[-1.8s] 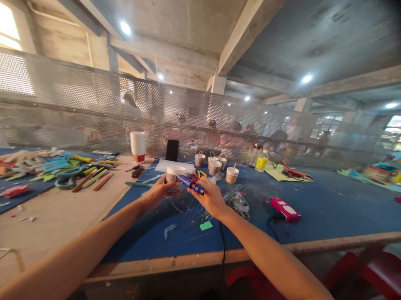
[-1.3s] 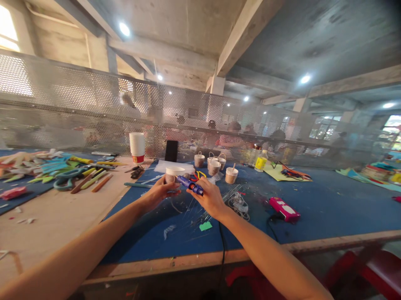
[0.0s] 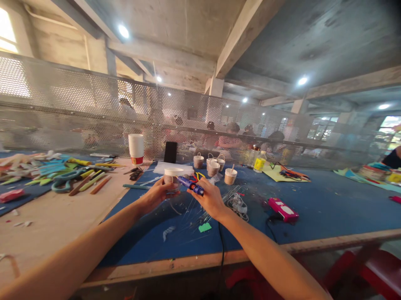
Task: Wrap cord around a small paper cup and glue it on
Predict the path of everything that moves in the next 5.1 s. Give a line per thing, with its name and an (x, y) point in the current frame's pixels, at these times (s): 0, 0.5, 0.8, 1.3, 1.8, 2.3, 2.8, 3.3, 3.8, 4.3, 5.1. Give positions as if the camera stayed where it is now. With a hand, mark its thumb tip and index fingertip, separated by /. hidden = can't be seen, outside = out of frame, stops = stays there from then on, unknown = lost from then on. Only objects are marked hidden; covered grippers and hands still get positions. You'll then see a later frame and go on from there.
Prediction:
blue hot glue gun: (192, 187) (192, 186) (193, 186) (194, 185) (194, 185) (194, 184) (195, 184) (196, 184) (207, 171) (201, 174) (198, 185)
left hand: (179, 185)/(178, 180) (178, 185)/(178, 179) (178, 185)/(178, 179) (177, 184)/(179, 179) (177, 184)/(179, 179) (176, 184)/(179, 179) (174, 184)/(179, 179) (174, 184)/(178, 179) (172, 182)/(176, 179) (171, 179)/(176, 177) (174, 178)/(175, 177)
right hand: (188, 190)/(193, 189) (189, 190)/(194, 189) (189, 190)/(195, 190) (190, 189)/(195, 190) (190, 188)/(195, 190) (190, 189)/(195, 190) (191, 188)/(195, 189) (191, 188)/(195, 189) (202, 178)/(205, 185) (200, 180)/(202, 185) (199, 189)/(205, 195)

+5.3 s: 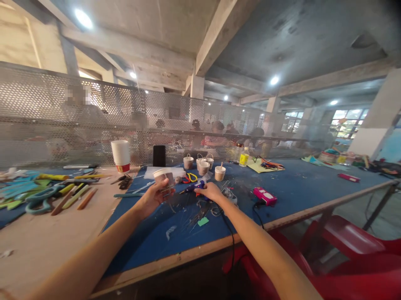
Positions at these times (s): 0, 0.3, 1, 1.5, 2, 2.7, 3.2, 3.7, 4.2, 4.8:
small paper cup wrapped with cord: (164, 180) (166, 181) (169, 180) stops
left hand: (170, 181)/(171, 181) (171, 182)/(173, 181) (174, 182)/(177, 181) (173, 182)/(180, 179) (173, 182)/(181, 179) (174, 183)/(181, 179) (174, 183)/(182, 179) (180, 187)/(182, 181) (177, 190)/(181, 184) (175, 186)/(180, 181)
right hand: (194, 190)/(206, 194) (195, 181)/(199, 184) (178, 183)/(180, 183) (182, 176)/(184, 178) (183, 176)/(184, 178) (183, 177)/(185, 179) (183, 177)/(185, 179) (180, 179)/(183, 180) stops

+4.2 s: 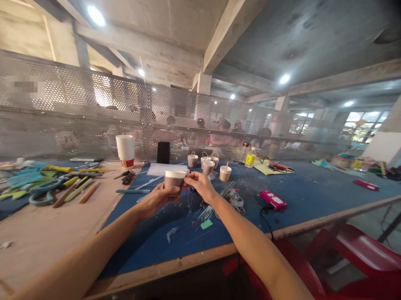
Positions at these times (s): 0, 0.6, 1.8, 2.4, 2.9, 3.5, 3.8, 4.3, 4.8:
small paper cup wrapped with cord: (174, 180) (173, 179) (175, 181) (172, 180) (168, 178) (169, 178) (168, 178) stops
blue hot glue gun: (196, 189) (196, 189) (196, 189) (196, 189) (196, 189) (201, 190) (203, 177) (194, 166) (191, 179)
left hand: (180, 189)/(185, 183) (178, 185)/(183, 180) (178, 185)/(184, 181) (176, 181)/(181, 180) (178, 183)/(181, 181) (174, 184)/(176, 181) (172, 184)/(174, 180) (175, 184)/(177, 179) (175, 185)/(176, 181)
right hand: (182, 178)/(186, 180) (183, 179)/(186, 179) (185, 178)/(187, 179) (184, 178)/(186, 178) (173, 193)/(172, 192) (206, 194)/(213, 199) (205, 180)/(210, 185) (193, 175)/(192, 175) (189, 185)/(186, 184)

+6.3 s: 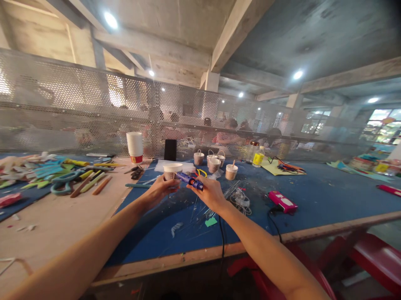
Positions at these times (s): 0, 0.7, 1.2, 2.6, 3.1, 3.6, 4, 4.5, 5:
blue hot glue gun: (192, 182) (192, 181) (192, 181) (194, 180) (194, 179) (195, 179) (195, 179) (196, 178) (204, 173)
left hand: (181, 181)/(180, 179) (180, 181)/(180, 178) (180, 181)/(180, 178) (180, 180)/(181, 176) (178, 180)/(179, 175) (178, 180)/(180, 174) (178, 180)/(180, 174) (179, 180)/(180, 175) (173, 175)/(176, 172)
right hand: (188, 186)/(195, 184) (189, 186)/(196, 184) (190, 184)/(197, 183) (191, 184)/(198, 183) (192, 183)/(198, 182) (193, 182)/(198, 180) (194, 182)/(198, 180) (191, 182)/(195, 181) (201, 176)/(202, 179)

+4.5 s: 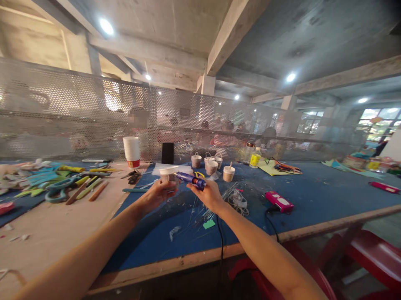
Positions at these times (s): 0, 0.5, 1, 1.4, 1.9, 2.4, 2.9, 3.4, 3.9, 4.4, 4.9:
small paper cup wrapped with cord: (168, 177) (168, 176) (171, 176) (172, 176) (172, 176) (176, 179) stops
blue hot glue gun: (194, 181) (202, 176) (198, 186) (195, 190) stops
left hand: (177, 183)/(178, 179) (171, 178)/(173, 176) (174, 179)/(177, 176) (176, 179)/(177, 176) (178, 181)/(180, 176) (179, 182)/(184, 179) (182, 185)/(186, 181) stops
right hand: (189, 185)/(192, 184) (199, 179)/(200, 182) (196, 189)/(208, 195) (192, 184)/(196, 184) (180, 183)/(184, 184) (187, 178)/(188, 179) stops

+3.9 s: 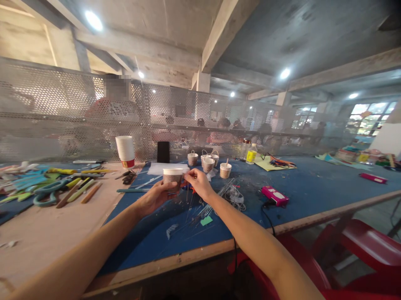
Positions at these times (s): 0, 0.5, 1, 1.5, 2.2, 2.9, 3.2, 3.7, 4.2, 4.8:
small paper cup wrapped with cord: (172, 178) (173, 178) (173, 178) (173, 178) (173, 179) (170, 177) (168, 174) (164, 175) stops
blue hot glue gun: (191, 187) (191, 187) (191, 187) (191, 187) (191, 187) (192, 187) (192, 187) (192, 187) (195, 182) (196, 163)
left hand: (178, 183)/(183, 180) (178, 184)/(183, 180) (177, 185)/(182, 181) (177, 184)/(182, 181) (180, 185)/(184, 182) (176, 181)/(180, 179) (175, 179)/(180, 180) (172, 181)/(173, 178) stops
right hand: (185, 175)/(187, 177) (184, 176)/(187, 178) (182, 175)/(186, 177) (182, 175)/(186, 177) (182, 177)/(186, 178) (181, 178)/(183, 178) (173, 190)/(171, 188) (191, 185)/(199, 186) (197, 186)/(207, 191) (197, 171)/(197, 172)

